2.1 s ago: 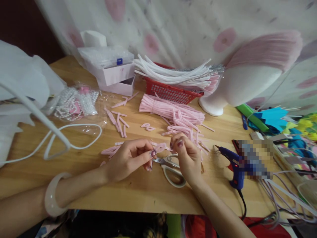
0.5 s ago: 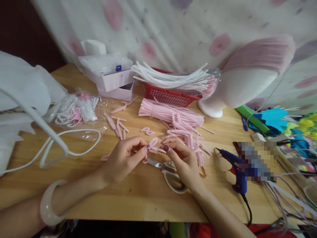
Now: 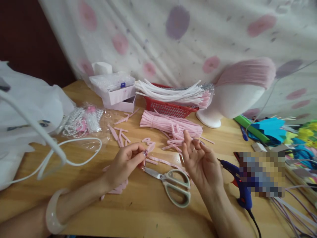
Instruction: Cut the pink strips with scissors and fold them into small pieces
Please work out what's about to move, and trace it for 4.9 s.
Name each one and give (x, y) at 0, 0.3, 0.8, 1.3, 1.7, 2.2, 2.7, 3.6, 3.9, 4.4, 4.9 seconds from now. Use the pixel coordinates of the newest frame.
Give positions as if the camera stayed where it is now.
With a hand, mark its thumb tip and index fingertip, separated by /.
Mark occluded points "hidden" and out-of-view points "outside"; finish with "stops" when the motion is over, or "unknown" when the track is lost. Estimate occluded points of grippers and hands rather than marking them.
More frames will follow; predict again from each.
pink pipe cleaner loop: (150, 148) (157, 164) (147, 140) (161, 171) (159, 157) (159, 163) (160, 169) (158, 178) (154, 176) (161, 165) (147, 141)
left hand: (149, 154)/(146, 160) (152, 163)/(148, 169) (146, 147)/(146, 149) (154, 176)/(154, 183) (155, 162)/(155, 167) (154, 168)/(157, 170) (154, 174)/(157, 174) (153, 176)/(152, 189) (152, 175)/(150, 185) (155, 162)/(152, 170) (140, 141)/(137, 147)
right hand: (196, 143)/(197, 144) (189, 151)/(190, 155) (180, 149)/(181, 135) (168, 155)/(172, 166) (168, 155)/(164, 150) (161, 158)/(164, 169) (163, 174)/(162, 179) (160, 181)/(159, 188) (160, 184)/(160, 195) (166, 164)/(164, 174) (174, 153)/(176, 168)

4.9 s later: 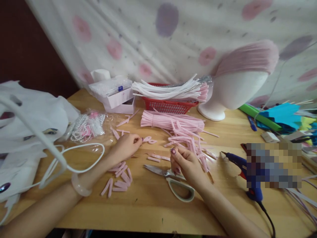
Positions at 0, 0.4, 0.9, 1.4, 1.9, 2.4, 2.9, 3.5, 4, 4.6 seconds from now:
pink pipe cleaner loop: hidden (114, 167) (116, 163) (137, 157) (156, 161) (157, 157) (165, 150) (163, 159) (159, 164) (161, 166)
left hand: (141, 140)/(139, 146) (126, 147)/(128, 149) (118, 163)/(123, 159) (138, 159)/(142, 151) (148, 145)/(146, 144) (140, 148)/(139, 158) (163, 178)/(160, 189) (156, 155)/(160, 157) (155, 164)/(158, 166) (152, 168)/(158, 172)
right hand: (171, 149)/(176, 164) (181, 145)/(188, 175) (173, 147)/(184, 175) (160, 161)/(161, 163) (159, 165)/(164, 177) (160, 160)/(163, 170) (167, 152)/(168, 161) (164, 157)/(166, 169) (162, 165)/(165, 172) (162, 172)/(167, 176)

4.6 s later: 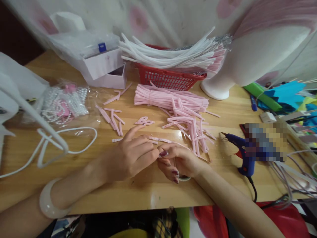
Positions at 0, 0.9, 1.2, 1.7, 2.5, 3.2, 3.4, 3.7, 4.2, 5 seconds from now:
pink pipe cleaner loop: (161, 151) (156, 157) (155, 153) (163, 161) (154, 155) (155, 155) (153, 154) (160, 163) (153, 153) (159, 143)
left hand: (151, 154)/(157, 157) (151, 156)/(149, 165) (152, 153)/(150, 160) (155, 160)/(153, 169) (151, 154)/(149, 161) (156, 154)/(150, 163) (151, 153)/(147, 160) (150, 164)/(152, 174) (152, 152)/(147, 161) (155, 148)/(152, 162)
right hand: (162, 158)/(168, 162) (161, 160)/(169, 170) (159, 159)/(162, 167) (164, 163)/(169, 170) (158, 162)/(161, 172) (159, 160)/(166, 173) (159, 161)/(160, 173) (163, 163)/(165, 174) (159, 160)/(161, 173) (163, 144)/(164, 148)

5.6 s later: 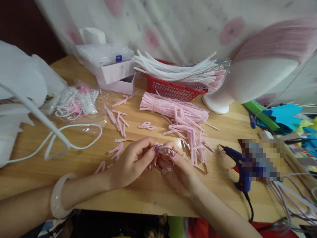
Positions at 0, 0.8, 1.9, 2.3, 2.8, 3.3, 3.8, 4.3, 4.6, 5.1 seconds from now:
pink pipe cleaner loop: (164, 150) (159, 149) (163, 154) (165, 155) (164, 145) (160, 143) (156, 142) (156, 143) (152, 138) (160, 154)
left hand: (158, 148)/(157, 157) (152, 147)/(151, 161) (154, 154)/(155, 164) (154, 161)/(157, 170) (158, 149)/(158, 159) (160, 147)/(159, 153) (157, 144)/(154, 150) (153, 145)/(154, 150) (146, 139)/(144, 149) (152, 150)/(150, 161)
right hand: (170, 154)/(165, 154) (163, 158)/(157, 156) (162, 153)/(167, 157) (165, 151)/(166, 152) (171, 144)/(167, 149) (167, 147)/(159, 150) (154, 157)/(150, 145) (166, 148)/(151, 139) (174, 156)/(163, 147) (166, 150)/(171, 168)

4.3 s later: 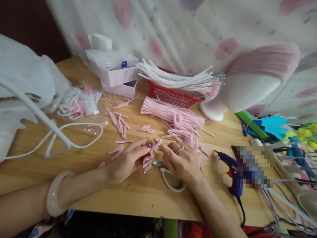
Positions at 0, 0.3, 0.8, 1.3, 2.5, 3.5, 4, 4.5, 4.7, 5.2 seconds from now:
pink pipe cleaner loop: (157, 145) (153, 140) (160, 155) (161, 154) (141, 124) (138, 126) stops
short pink pipe cleaner piece: (116, 150) (116, 150) (116, 150) (116, 150) (116, 150) (116, 150) (116, 147) (143, 134) (161, 142) (161, 146)
left hand: (154, 147)/(154, 152) (147, 141)/(145, 151) (153, 152)/(150, 162) (157, 151)/(153, 160) (138, 125)/(135, 132) (121, 137)/(119, 136) (116, 146)/(115, 149) (145, 133)/(143, 134) (160, 137)/(159, 138) (155, 144)/(158, 140)
right hand: (165, 151)/(152, 142) (173, 158)/(164, 149) (167, 152)/(170, 169) (167, 152)/(170, 169) (176, 144)/(173, 159) (166, 146)/(172, 165) unknown

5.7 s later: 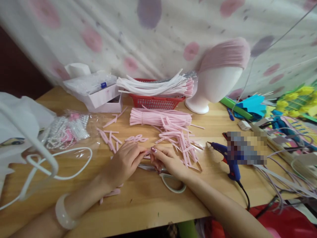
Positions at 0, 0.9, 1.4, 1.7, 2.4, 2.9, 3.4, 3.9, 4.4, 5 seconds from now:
short pink pipe cleaner piece: (149, 153) (150, 159) (149, 161) (150, 160) (149, 163) (150, 159) (148, 162) (153, 158) (149, 159) (148, 159)
left hand: (145, 152)/(146, 155) (143, 159)/(148, 162) (142, 160)/(148, 165) (143, 161)/(149, 163) (146, 164)/(148, 174) (146, 159)/(145, 166) (148, 162)/(146, 175) (148, 160)/(150, 168) (148, 161)/(147, 172) (147, 157)/(146, 166)
right hand: (151, 148)/(153, 161) (155, 162)/(157, 167) (154, 164)/(158, 168) (155, 163)/(159, 166) (152, 164)/(155, 172) (151, 166)/(153, 173) (151, 165)/(153, 177) (156, 162)/(159, 169) (152, 164)/(153, 173) (150, 169)/(155, 175)

